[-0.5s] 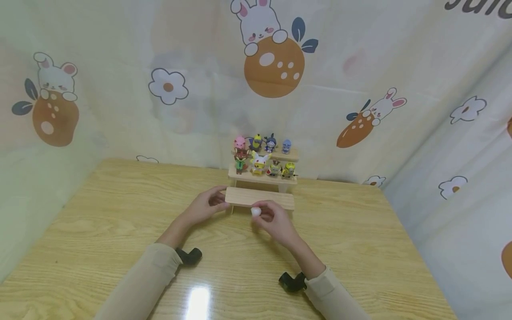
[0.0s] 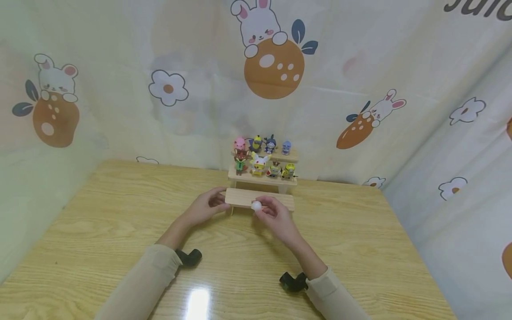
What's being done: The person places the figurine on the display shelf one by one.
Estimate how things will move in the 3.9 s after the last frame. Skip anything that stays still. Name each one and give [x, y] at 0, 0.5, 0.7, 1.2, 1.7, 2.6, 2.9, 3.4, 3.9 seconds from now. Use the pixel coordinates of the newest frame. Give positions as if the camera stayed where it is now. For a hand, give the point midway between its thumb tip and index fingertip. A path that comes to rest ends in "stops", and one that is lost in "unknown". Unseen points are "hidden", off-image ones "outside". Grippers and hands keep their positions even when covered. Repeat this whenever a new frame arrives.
small white and pink figurine: [257, 206] [262, 202] [262, 202] [259, 198] [248, 189] [236, 189] stops
right hand: [264, 204] [270, 197] [271, 197] [264, 196] [254, 191] [244, 186] stops

